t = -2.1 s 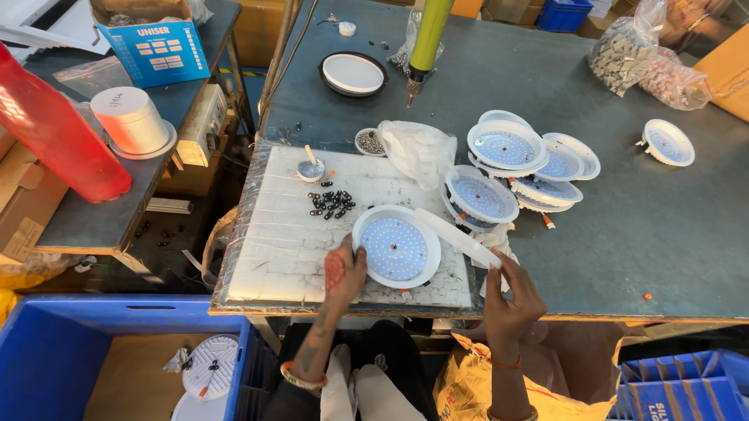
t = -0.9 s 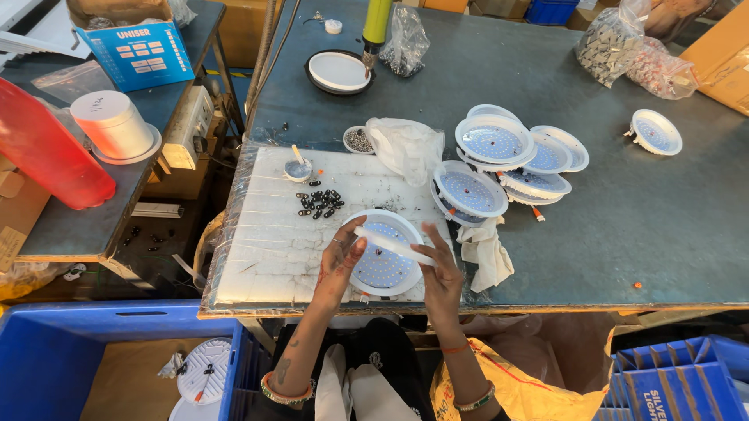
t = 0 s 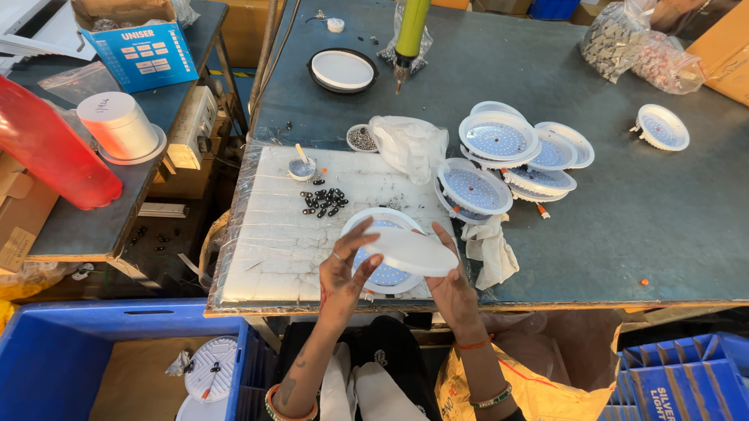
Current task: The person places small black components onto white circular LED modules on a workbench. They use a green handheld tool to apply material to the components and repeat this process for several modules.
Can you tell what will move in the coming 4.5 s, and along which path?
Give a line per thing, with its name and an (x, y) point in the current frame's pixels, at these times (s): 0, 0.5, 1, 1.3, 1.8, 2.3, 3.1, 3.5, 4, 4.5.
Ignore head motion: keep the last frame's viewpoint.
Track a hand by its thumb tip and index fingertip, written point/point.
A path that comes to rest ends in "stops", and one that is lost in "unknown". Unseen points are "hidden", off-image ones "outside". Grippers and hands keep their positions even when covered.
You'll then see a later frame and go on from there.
white round diffuser cover: (410, 251) (398, 247) (385, 246) (383, 247) (383, 249) (384, 250) (387, 253) (385, 250) (381, 235) (390, 246)
white round LED module housing: (383, 253) (383, 253) (383, 253) (383, 253) (383, 253) (383, 253) (383, 253) (385, 251) (381, 232) (389, 239)
left hand: (383, 260)/(376, 234) (383, 277)/(350, 214) (368, 288)/(352, 228) (366, 294)/(360, 238) (370, 292)/(364, 238) (379, 270)/(360, 236) (382, 243)/(378, 221) (355, 227)/(339, 215) (351, 230)/(347, 216) (399, 249)/(374, 188)
right hand: (455, 272)/(433, 226) (428, 272)/(433, 228) (410, 282)/(417, 228) (406, 284)/(414, 229) (406, 286)/(414, 235) (404, 285)/(414, 237) (396, 243)/(398, 222) (412, 237)/(429, 218) (413, 233)/(424, 212) (412, 254)/(422, 232)

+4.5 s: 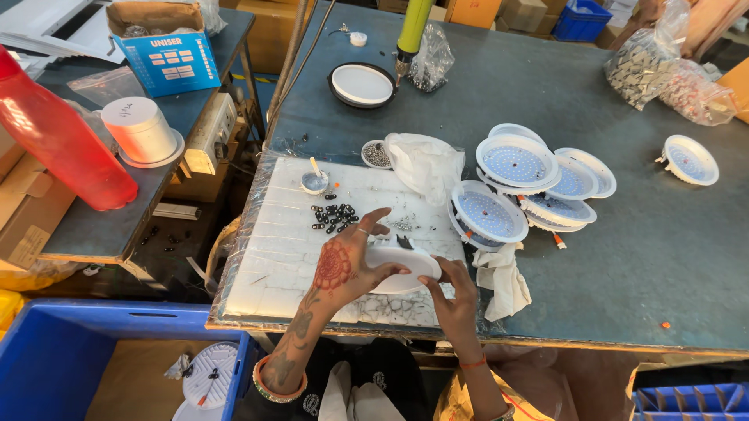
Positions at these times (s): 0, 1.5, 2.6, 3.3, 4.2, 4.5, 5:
white round LED module housing: (398, 267) (372, 290) (371, 294) (386, 293) (382, 286) (383, 297) (387, 298)
left hand: (407, 274)/(386, 210) (388, 314)/(390, 282) (387, 333)/(390, 290) (392, 321)/(397, 283) (410, 307)/(401, 265) (412, 311)/(410, 273) (411, 310)/(409, 274)
right hand: (420, 279)/(432, 257) (397, 284)/(396, 294) (382, 320)/(390, 288) (428, 227)/(427, 222) (424, 234)/(421, 231) (409, 300)/(407, 294) (425, 304)/(408, 299)

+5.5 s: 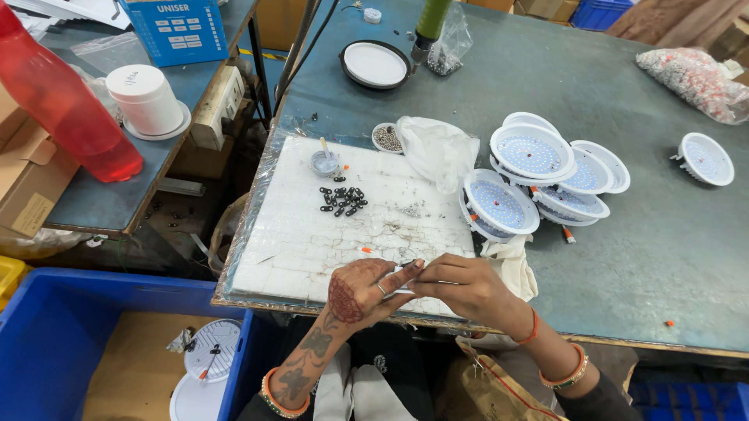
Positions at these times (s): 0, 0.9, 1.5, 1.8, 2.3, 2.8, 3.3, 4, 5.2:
white round LED module housing: (398, 284) (396, 264) (400, 260) (399, 262) (398, 262) (398, 262) (403, 261) (370, 248) (388, 269)
green hanging electric screwdriver: (429, 23) (429, 23) (556, 106) (535, 132) (525, 141) (520, 146) (515, 162) (493, 33) (493, 33)
left hand: (418, 295)/(420, 260) (419, 283)/(414, 240) (415, 273)/(406, 231) (416, 275)/(408, 235) (416, 275)/(408, 234) (417, 276)/(407, 236) (419, 275)/(412, 233) (351, 246)/(305, 212) (385, 284)/(385, 248)
right hand: (431, 291)/(415, 286) (488, 1)/outside (610, 132)/(507, 144) (578, 157)/(487, 161) (565, 170)/(480, 163) (555, 176)/(469, 167) (543, 205)/(461, 190) (437, 261)/(469, 223) (387, 291)/(393, 258)

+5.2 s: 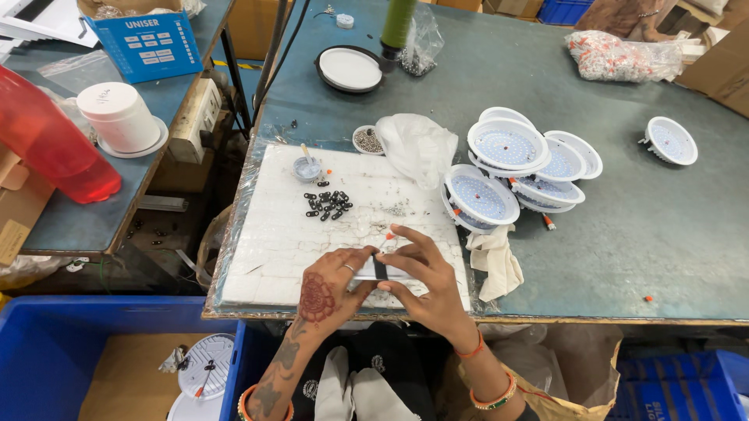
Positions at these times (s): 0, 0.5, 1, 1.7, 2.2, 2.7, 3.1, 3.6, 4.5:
white round LED module housing: (377, 268) (385, 276) (377, 285) (388, 276) (386, 269) (387, 266) (383, 268) (395, 267) (381, 270)
left hand: (375, 283)/(372, 248) (394, 293)/(393, 238) (379, 302)/(390, 258) (388, 289)/(393, 250) (393, 280)/(386, 243) (383, 276)/(376, 244) (371, 278)/(374, 242) (401, 263)/(402, 228) (383, 293)/(390, 252)
right hand: (377, 289)/(380, 257) (397, 278)/(394, 259) (399, 272)/(394, 269) (402, 252)/(397, 257) (414, 219)/(412, 214) (407, 216)/(403, 216) (403, 216)/(401, 216) (404, 217)/(402, 218) (401, 275)/(399, 268)

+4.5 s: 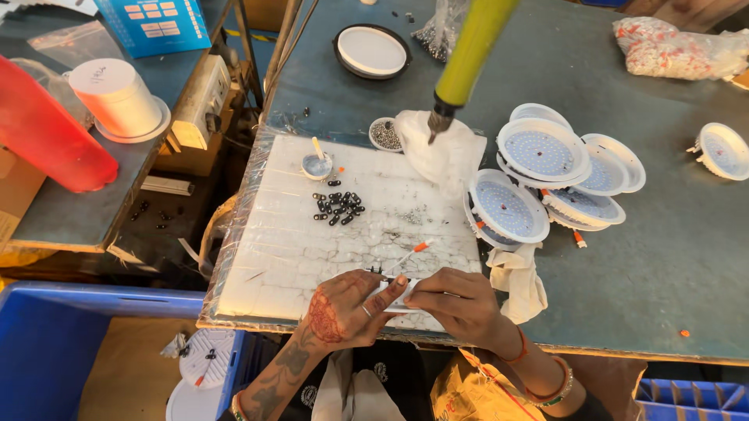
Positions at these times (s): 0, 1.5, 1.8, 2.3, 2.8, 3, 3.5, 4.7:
white round LED module housing: (392, 295) (398, 280) (403, 278) (405, 275) (405, 276) (406, 273) (406, 274) (396, 288)
green hanging electric screwdriver: (470, 56) (470, 56) (493, 16) (590, 155) (540, 186) (547, 194) (543, 206) (428, 77)
left hand: (392, 316)/(404, 276) (412, 299)/(414, 258) (412, 287)/(415, 245) (411, 287)/(416, 250) (415, 286)/(413, 262) (414, 286)/(412, 259) (413, 284)/(412, 253) (379, 310)/(406, 306)
right hand: (414, 304)/(413, 298) (504, 142)/(532, 114) outside (619, 170)/(515, 153) (554, 185)/(480, 164) (557, 196)/(481, 171) (546, 205)/(473, 173) (526, 202)/(530, 185)

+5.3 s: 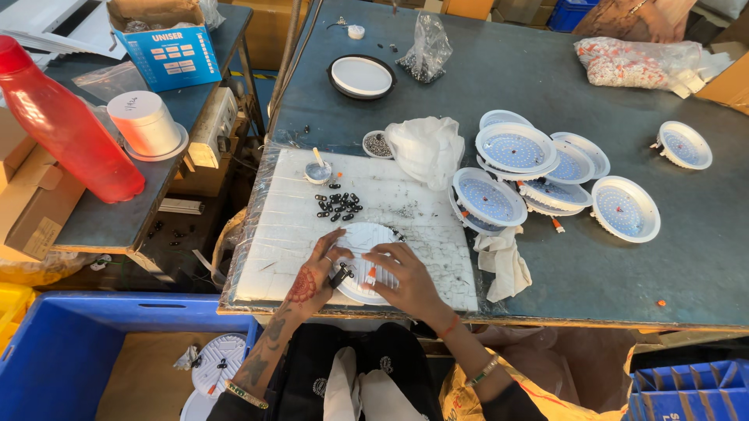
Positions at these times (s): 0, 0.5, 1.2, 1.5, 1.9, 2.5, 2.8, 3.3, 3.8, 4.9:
left hand: (337, 278)/(352, 258) (402, 315)/(354, 256) (386, 312)/(369, 238) (386, 305)/(366, 238) (388, 305)/(367, 240) (385, 303)/(363, 240) (386, 304)/(363, 241) (388, 305)/(364, 242) (385, 303)/(367, 244) (376, 305)/(379, 269)
right hand: (375, 283)/(371, 261) (384, 250)/(384, 239) (378, 262)/(379, 252) (379, 255)/(379, 250) (377, 255)/(376, 252) (378, 253)/(379, 248) (381, 254)/(378, 249) (387, 258)/(377, 253) (387, 268)/(379, 256) (365, 207)/(365, 203)

